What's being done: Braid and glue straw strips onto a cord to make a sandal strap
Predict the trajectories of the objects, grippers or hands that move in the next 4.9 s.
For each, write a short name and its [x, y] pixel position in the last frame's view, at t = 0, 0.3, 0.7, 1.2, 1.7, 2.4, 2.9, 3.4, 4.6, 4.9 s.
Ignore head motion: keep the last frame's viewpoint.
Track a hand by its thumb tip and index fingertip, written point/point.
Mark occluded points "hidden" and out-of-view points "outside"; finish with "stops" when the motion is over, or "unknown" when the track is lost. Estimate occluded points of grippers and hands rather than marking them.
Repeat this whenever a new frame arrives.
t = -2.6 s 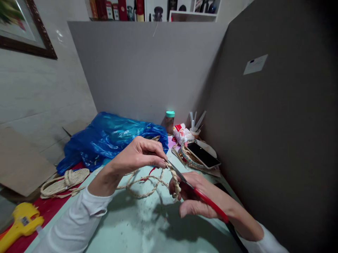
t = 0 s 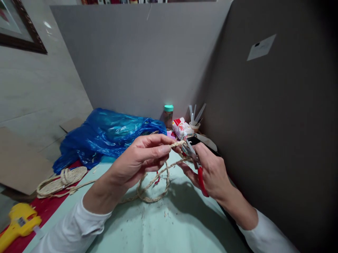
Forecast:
red-handled scissors: [198, 164] [197, 161] [194, 162] [220, 153] [215, 161] [207, 160] [200, 161] [198, 162] [197, 163] [195, 163]
braided straw cord: [165, 169] [165, 169] [167, 170] [168, 170] [170, 173] [168, 172] [160, 172] [160, 176] stops
left hand: [174, 148]/[177, 146] [176, 150]/[177, 152] [176, 150]/[176, 158] [176, 153]/[173, 162] [176, 153]/[182, 155] [178, 151]/[174, 157] [172, 151]/[168, 156] [173, 155]/[168, 159] stops
right hand: [181, 162]/[188, 158] [186, 158]/[192, 151] [196, 158]/[195, 163] [196, 152]/[194, 147] [188, 158]/[190, 158] [184, 163]/[190, 163] [188, 158]/[195, 147] [197, 155]/[194, 148] [200, 156]/[197, 161] [198, 158]/[196, 158]

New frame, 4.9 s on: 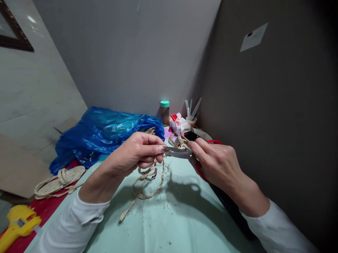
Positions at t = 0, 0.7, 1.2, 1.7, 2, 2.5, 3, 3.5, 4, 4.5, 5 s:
red-handled scissors: [192, 155] [192, 155] [211, 150] [206, 150] [205, 153] [212, 146] [195, 153] [193, 154] [191, 158] [190, 159] [201, 155]
braided straw cord: [158, 170] [157, 169] [161, 163] [163, 169] [164, 168] [164, 165] [160, 164] [160, 164] [160, 166] [160, 165] [159, 163]
left hand: [168, 149]/[166, 153] [167, 147]/[167, 152] [170, 145]/[169, 151] [171, 152]/[176, 154] [172, 156]/[172, 158] [172, 148]/[174, 156] [164, 138]/[167, 144] [166, 146]/[173, 149] [169, 148]/[171, 156] [170, 147]/[172, 154] [168, 150]/[174, 153]
right hand: [194, 150]/[192, 150] [197, 149]/[195, 155] [190, 146]/[189, 145] [184, 156]/[187, 159] [183, 159]/[185, 163] [188, 150]/[188, 150] [185, 156]/[189, 140] [184, 161]/[185, 144] [182, 163]/[184, 151] [183, 160]/[188, 163] [182, 158]/[182, 155]

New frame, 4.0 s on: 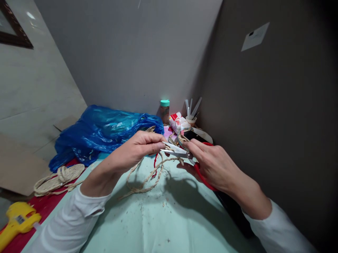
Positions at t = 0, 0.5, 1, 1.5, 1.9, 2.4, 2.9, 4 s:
red-handled scissors: [191, 157] [189, 158] [200, 154] [206, 150] [211, 149] [194, 151] [192, 155] [224, 149]
left hand: [169, 147]/[170, 155] [169, 146]/[171, 152] [167, 149]/[174, 152] [164, 142]/[168, 147] [164, 141]/[165, 148] [163, 138]/[162, 145] [170, 147]/[170, 154] [170, 147]/[174, 152]
right hand: [181, 162]/[183, 150] [182, 159]/[187, 162] [181, 157]/[181, 153] [184, 157]/[188, 158] [187, 152]/[190, 155] [182, 159]/[187, 140] [180, 161]/[184, 142] [199, 150]/[198, 157]

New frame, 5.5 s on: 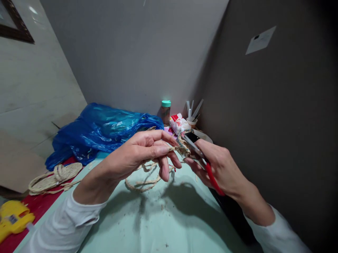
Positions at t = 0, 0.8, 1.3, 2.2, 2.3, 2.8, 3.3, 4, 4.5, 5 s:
red-handled scissors: [205, 162] [192, 156] [191, 157] [189, 161] [189, 161] [217, 149] [214, 156] [207, 158] [210, 159] [208, 156]
braided straw cord: [157, 165] [159, 175] [163, 178] [162, 180] [162, 181] [162, 167] [161, 163] [162, 167] [166, 168] [167, 167]
left hand: [173, 147]/[179, 149] [175, 154]/[176, 157] [174, 155]/[177, 158] [177, 158]/[178, 159] [176, 158]/[176, 159] [167, 154]/[173, 154] [162, 148]/[163, 151] [163, 160]/[168, 164] [168, 154]/[163, 164] [176, 158]/[177, 163]
right hand: [188, 160]/[198, 161] [193, 154]/[195, 159] [193, 155]/[192, 159] [190, 157]/[190, 163] [190, 156]/[191, 162] [195, 147]/[189, 138] [187, 161]/[192, 163] [182, 163]/[189, 167] [185, 167]/[191, 169] [184, 162]/[187, 164]

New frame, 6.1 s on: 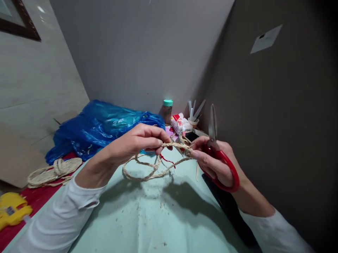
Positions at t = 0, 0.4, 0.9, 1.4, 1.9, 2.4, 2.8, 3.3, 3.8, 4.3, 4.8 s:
red-handled scissors: [216, 150] [214, 150] [206, 156] [209, 158] [210, 151] [199, 158] [192, 168] [198, 167] [192, 175] [194, 171] [207, 188]
braided straw cord: [162, 159] [163, 160] [161, 160] [163, 155] [169, 159] [170, 161] [174, 157] [175, 150] [176, 151] [178, 153] [168, 144]
left hand: [165, 145]/[171, 148] [171, 146]/[175, 148] [168, 145]/[171, 143] [162, 135]/[162, 137] [173, 146]/[176, 150] [168, 142]/[175, 147] [171, 141]/[180, 140] [176, 142]/[174, 136] [177, 143]/[174, 138] [181, 145]/[177, 139] [163, 129]/[163, 122]
right hand: [190, 150]/[192, 154] [189, 150]/[191, 151] [182, 155]/[186, 157] [187, 152]/[191, 154] [185, 152]/[191, 156] [178, 164]/[185, 170] [169, 170]/[180, 175] [173, 182]/[185, 172] [165, 187]/[180, 171] [168, 177]/[185, 174] [182, 174]/[193, 182]

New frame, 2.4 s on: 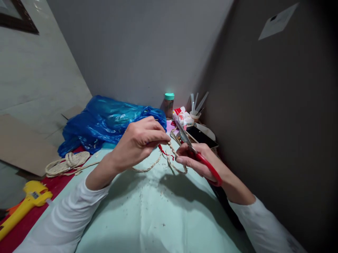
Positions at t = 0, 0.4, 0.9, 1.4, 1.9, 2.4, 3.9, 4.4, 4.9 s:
red-handled scissors: [196, 153] [189, 162] [194, 162] [188, 169] [191, 165] [201, 180] [188, 178] [189, 179] [190, 174]
braided straw cord: [168, 155] [171, 153] [171, 146] [171, 148] [174, 149] [166, 140] [169, 173] [173, 174] [176, 164]
left hand: [166, 139]/[173, 143] [169, 138]/[177, 137] [173, 139]/[169, 134] [172, 140]/[169, 136] [177, 142]/[172, 136] [161, 127]/[160, 121] [169, 159]/[154, 146] [175, 164]/[152, 152] [175, 156]/[170, 144]
right hand: [176, 158]/[182, 163] [167, 164]/[178, 168] [169, 175]/[182, 166] [163, 178]/[178, 165] [167, 170]/[182, 167] [179, 167]/[188, 175] [166, 183]/[178, 176] [166, 179]/[177, 179] [172, 164]/[181, 172]

